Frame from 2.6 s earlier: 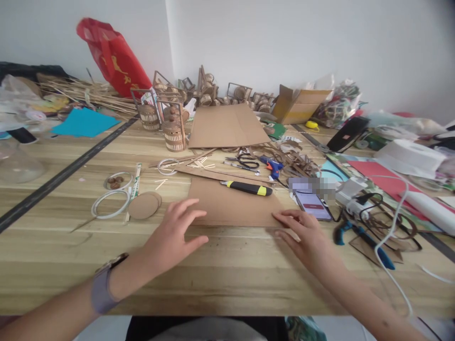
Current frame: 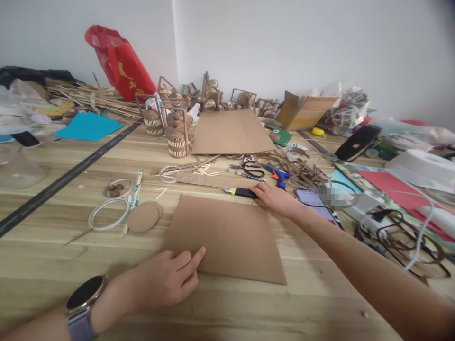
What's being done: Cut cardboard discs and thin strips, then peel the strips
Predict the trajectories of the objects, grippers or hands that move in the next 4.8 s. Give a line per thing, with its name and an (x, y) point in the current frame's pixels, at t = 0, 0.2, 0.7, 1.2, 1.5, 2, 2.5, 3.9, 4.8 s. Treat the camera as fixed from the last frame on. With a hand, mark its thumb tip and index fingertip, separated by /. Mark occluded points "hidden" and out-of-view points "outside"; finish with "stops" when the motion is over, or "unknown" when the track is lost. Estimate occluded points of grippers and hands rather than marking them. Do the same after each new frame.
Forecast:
black and yellow utility knife: (243, 192) (245, 190) (299, 237) (320, 273) (311, 277) (307, 288) (312, 293) (344, 296) (308, 256)
left hand: (184, 273)/(186, 278) (184, 271)/(187, 274) (181, 272)/(186, 277) (184, 268)/(189, 274) (183, 268)/(189, 275) (184, 268)/(190, 274) (184, 267)/(190, 274) (209, 271)/(207, 264) (215, 275)/(230, 257)
right hand: (254, 199)/(249, 193) (253, 195)/(252, 192) (304, 244)/(295, 246) (326, 284)/(307, 281) (318, 280)/(303, 290) (318, 296)/(297, 296) (313, 303)/(299, 303) (341, 283)/(328, 281) (305, 262)/(295, 244)

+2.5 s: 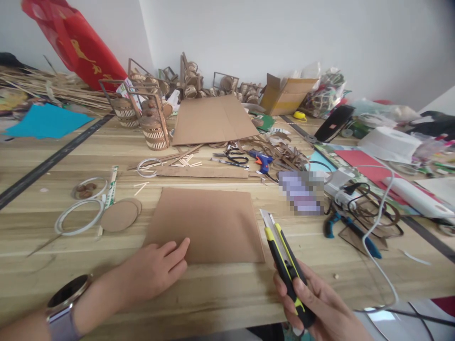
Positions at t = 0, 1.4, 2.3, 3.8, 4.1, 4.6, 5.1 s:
black and yellow utility knife: (287, 268) (316, 265) (286, 234) (291, 251) (292, 248) (286, 246) (291, 255)
small brown cardboard sheet: (205, 224) (205, 224) (206, 224) (205, 215) (205, 215) (205, 214) (208, 209)
left hand: (169, 260)/(176, 266) (194, 261)/(193, 254) (201, 263)/(214, 244) (203, 247)/(221, 233) (203, 252)/(221, 231) (200, 245)/(220, 231) (208, 240)/(223, 223)
right hand: (288, 276)/(277, 277) (315, 254)/(305, 253) (285, 239)/(277, 224) (291, 255)/(277, 238) (291, 252)/(278, 237) (285, 250)/(269, 236) (291, 260)/(278, 243)

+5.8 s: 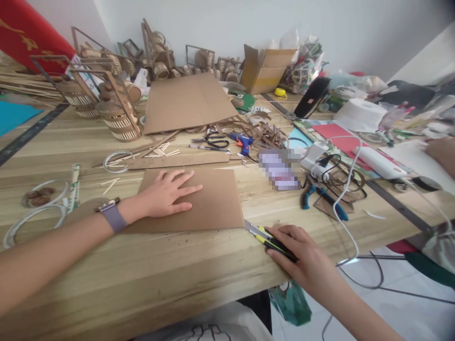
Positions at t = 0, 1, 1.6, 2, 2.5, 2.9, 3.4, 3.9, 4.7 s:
black and yellow utility knife: (273, 242) (272, 234) (270, 231) (264, 200) (251, 223) (236, 237) (233, 239) (226, 243) (210, 258)
left hand: (191, 204)/(201, 188) (201, 195)/(199, 173) (202, 191)/(195, 170) (190, 192)/(192, 175) unknown
right hand: (272, 247)/(263, 231) (267, 236)/(259, 222) (264, 231)/(259, 218) (260, 204)/(255, 195) (248, 225)/(241, 212) (233, 239)/(224, 223) (230, 241)/(220, 227) (223, 246)/(214, 231) (209, 261)/(199, 244)

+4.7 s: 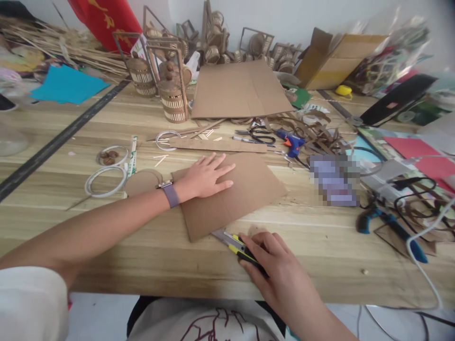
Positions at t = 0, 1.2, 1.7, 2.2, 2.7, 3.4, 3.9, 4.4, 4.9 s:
black and yellow utility knife: (243, 251) (227, 248) (227, 244) (259, 252) stops
small brown cardboard sheet: (228, 192) (229, 192) (228, 192) (230, 193) (227, 191) (223, 169) (225, 170) (229, 175) (229, 171)
thin cardboard strip: hidden hidden hidden hidden hidden (221, 223) (226, 214) (226, 194) (240, 198)
thin cardboard strip: hidden hidden hidden hidden hidden (220, 221) (226, 212) (226, 189) (241, 188)
left hand: (231, 183)/(233, 164) (232, 184)/(234, 165) (232, 184)/(233, 165) (217, 182)/(213, 161) (181, 209)/(178, 191) (182, 185)/(182, 174) (182, 191)/(183, 176) (178, 200)/(181, 186) (180, 201)/(182, 199)
right hand: (245, 254)/(235, 234) (232, 254)/(220, 239) (235, 250)/(221, 236) (271, 227)/(262, 199) (280, 188)/(276, 183) (261, 212)/(257, 210) (261, 213)/(260, 218) (258, 187)/(251, 191) (253, 149)/(252, 143)

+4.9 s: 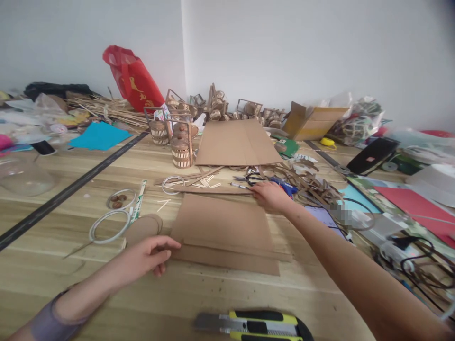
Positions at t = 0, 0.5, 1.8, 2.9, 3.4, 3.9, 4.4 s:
black and yellow utility knife: (257, 326) (257, 326) (257, 326) (247, 216) (252, 217) stops
wide cardboard strip with one white and green face: (215, 189) (212, 201) (218, 191) stops
thin cardboard strip: (233, 253) (233, 253) (244, 198) (204, 198) (198, 210) (196, 212) (193, 207)
left hand: (176, 253)/(178, 249) (171, 262)/(169, 253) (234, 253)/(233, 269) (223, 243)/(226, 241) (224, 247)/(222, 246) (225, 248)/(222, 249) (226, 252)/(221, 250)
right hand: (249, 195)/(248, 189) (251, 198)/(250, 192) (237, 214)/(227, 217) (245, 221)/(242, 214) (228, 257)/(224, 261) (228, 261)/(223, 264) (228, 260)/(223, 265)

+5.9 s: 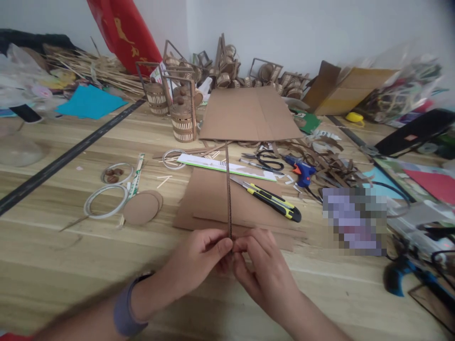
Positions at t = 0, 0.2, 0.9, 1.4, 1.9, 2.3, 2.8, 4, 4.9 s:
thin cardboard strip: (229, 194) (217, 201) (245, 198) (241, 210) (231, 202) (232, 205) (233, 205) (233, 206) (236, 202)
left hand: (239, 239)/(231, 260) (231, 243)/(216, 260) (225, 249)/(222, 266) (229, 254)/(230, 267) (228, 251)/(233, 260) (226, 256)/(231, 268) (242, 257)/(224, 262) (238, 253)/(228, 263) (240, 250)/(234, 264)

